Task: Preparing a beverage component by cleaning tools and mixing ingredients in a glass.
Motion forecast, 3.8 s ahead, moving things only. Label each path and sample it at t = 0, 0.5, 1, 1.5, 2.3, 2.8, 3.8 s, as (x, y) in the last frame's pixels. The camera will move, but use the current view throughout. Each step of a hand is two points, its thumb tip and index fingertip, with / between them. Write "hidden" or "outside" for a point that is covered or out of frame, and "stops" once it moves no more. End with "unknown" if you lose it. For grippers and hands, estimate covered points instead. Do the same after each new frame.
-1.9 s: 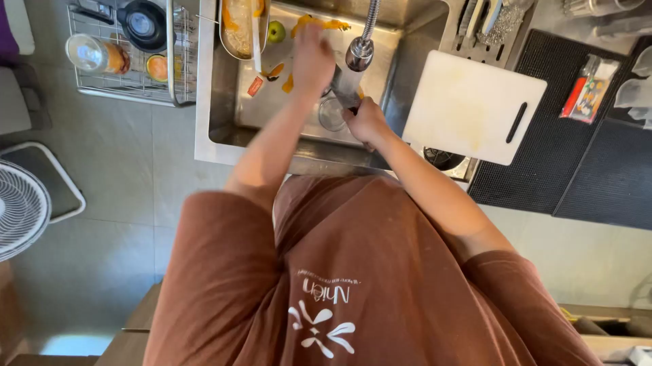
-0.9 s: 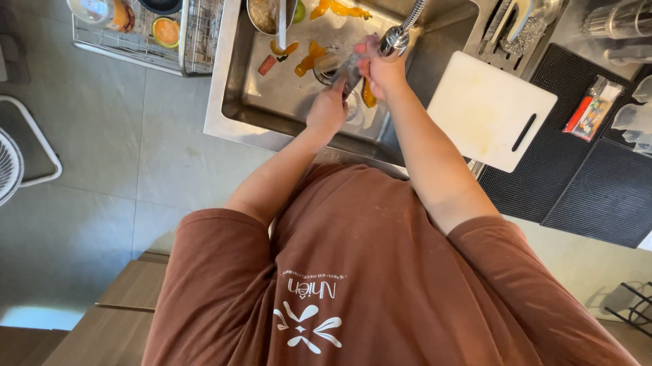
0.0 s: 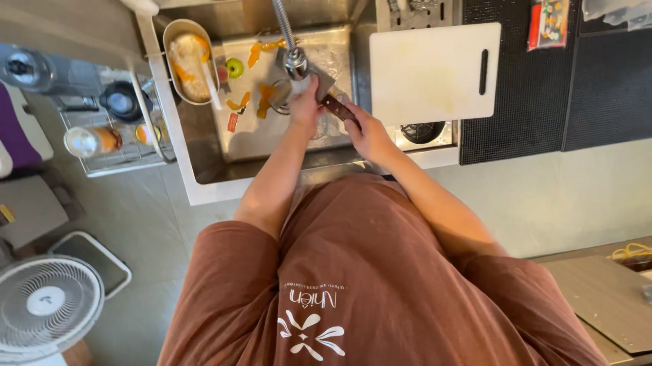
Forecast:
cleaver with wooden handle: (322, 89) (432, 29) hidden hidden hidden hidden hidden
white cutting board: (435, 74) (435, 74) (424, 79) (337, 88) (274, 84) (282, 103) (351, 112)
left hand: (314, 78)/(317, 85) (308, 86)/(312, 91) (362, 96)/(357, 94) (284, 120)/(288, 118) (274, 115)/(260, 99) (296, 78)/(290, 62) (308, 95)/(298, 82)
right hand: (348, 120)/(348, 100) (499, 32)/(483, 32) unknown

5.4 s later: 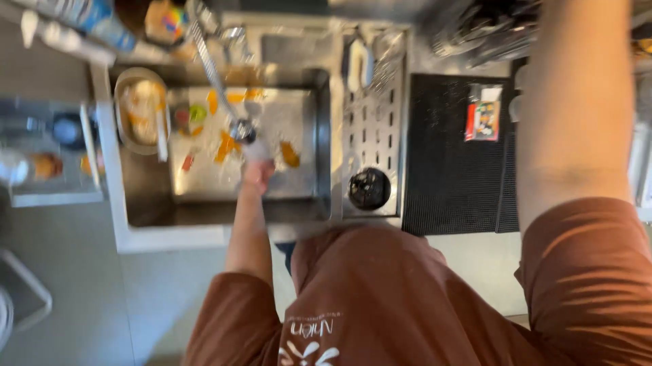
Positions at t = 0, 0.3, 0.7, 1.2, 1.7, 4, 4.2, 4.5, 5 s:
clear round plastic lid: (272, 186) (272, 186) (272, 186) (272, 186) hidden (272, 153) (262, 152) (276, 149) (260, 155)
left hand: (264, 157)/(264, 152) (281, 173)/(260, 154) (275, 164)/(248, 139) (270, 169)/(270, 156) (274, 166)/(265, 147) (247, 138)/(248, 139) (242, 144)/(239, 140) (270, 143)/(262, 141) (267, 161)/(253, 149)

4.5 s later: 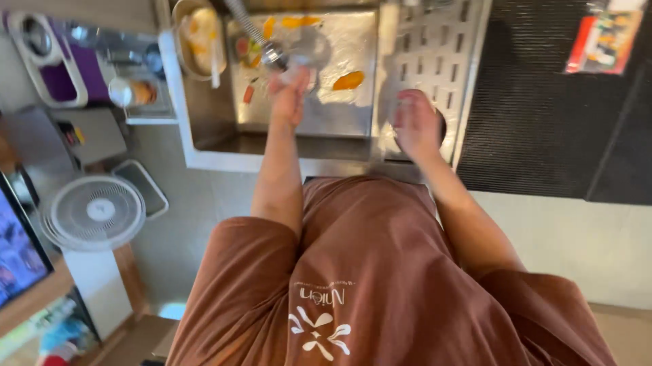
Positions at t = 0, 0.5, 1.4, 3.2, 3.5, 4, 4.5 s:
clear round plastic lid: (298, 76) (283, 83) (504, 122) stops
small red wrapper: (249, 94) (249, 94) (249, 94) (249, 94) (262, 109) (219, 57) hidden
small curved orange peel: (228, 64) (228, 64) (228, 64) (228, 64) (228, 64) (243, 61) hidden
left hand: (299, 71)/(293, 69) (293, 90)/(281, 77) (229, 134)/(228, 134) (231, 137)/(228, 143) stops
right hand: (415, 96)/(408, 94) (301, 75)/(297, 76) (430, 115)/(448, 97) (250, 100)/(253, 90) (272, 112)/(261, 102) (227, 74)/(228, 57) (283, 65)/(291, 58)

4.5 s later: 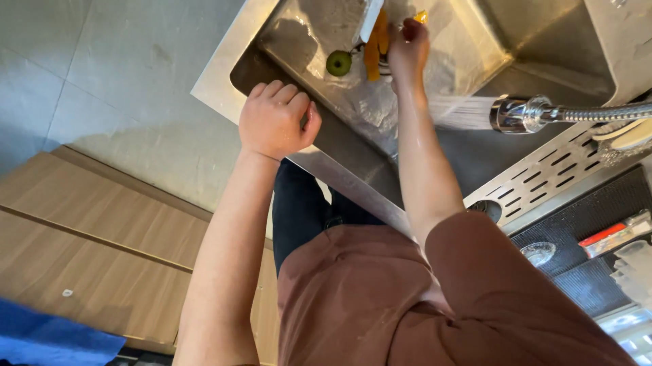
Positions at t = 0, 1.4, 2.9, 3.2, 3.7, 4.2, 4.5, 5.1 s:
green lime half: (338, 63) (338, 63) (338, 63) (338, 63) (338, 63) (335, 60) (348, 55) outside
right hand: (394, 22)/(403, 19) (360, 38)/(367, 29) (396, 29)/(399, 27) (378, 44)/(385, 34) outside (332, 68)/(341, 46) (339, 62)/(350, 44) (420, 31)/(415, 35)

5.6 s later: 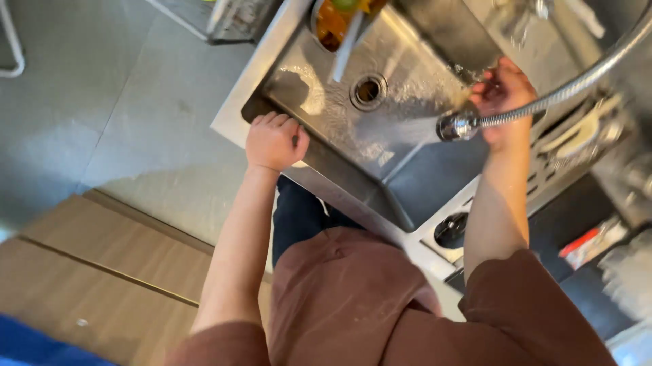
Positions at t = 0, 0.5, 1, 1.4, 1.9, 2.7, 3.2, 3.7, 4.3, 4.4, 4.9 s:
oval metal scrap basket: (344, 18) (344, 18) (344, 18) outside (361, 20) outside outside outside outside outside (256, 82)
green lime half: (344, 3) (344, 3) (344, 3) hidden hidden outside hidden hidden hidden hidden hidden
white wrapped straw: (346, 49) (346, 49) (346, 49) (344, 31) outside outside hidden hidden outside stops
left hand: (302, 131)/(295, 136) (304, 129)/(292, 132) (207, 153)/(212, 149) (61, 191)/(68, 192) outside outside outside outside outside/(2, 145) outside outside
right hand: (505, 68)/(502, 69) (460, 85)/(459, 91) (326, 50)/(340, 27) (360, 39)/(364, 35) (356, 59)/(368, 55) outside outside outside outside outside (225, 102)/(228, 115)

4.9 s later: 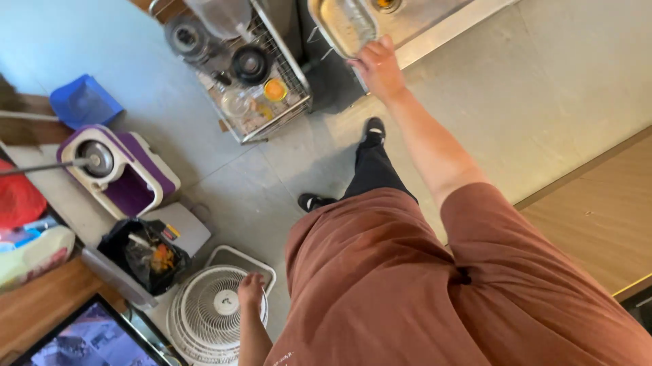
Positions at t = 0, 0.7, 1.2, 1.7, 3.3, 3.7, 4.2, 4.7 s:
oval metal scrap basket: (345, 22) (341, 2) stops
cylindrical metal drain strainer: (386, 3) (386, 3) (376, 7) (385, 0) hidden hidden (161, 260) (403, 5)
left hand: (257, 270)/(257, 268) (346, 218)/(342, 218) (384, 265)/(381, 266) (381, 267)/(380, 268) (391, 334)/(398, 324) (376, 327)/(378, 316) (327, 315)/(332, 310) (318, 277)/(319, 275)
right hand: (348, 62)/(358, 60) (372, 7)/outside (384, 18)/(381, 1) (398, 18)/(391, 0) (158, 234)/(159, 236) (163, 246)/(164, 249) (168, 245)/(166, 245) outside/(425, 0)

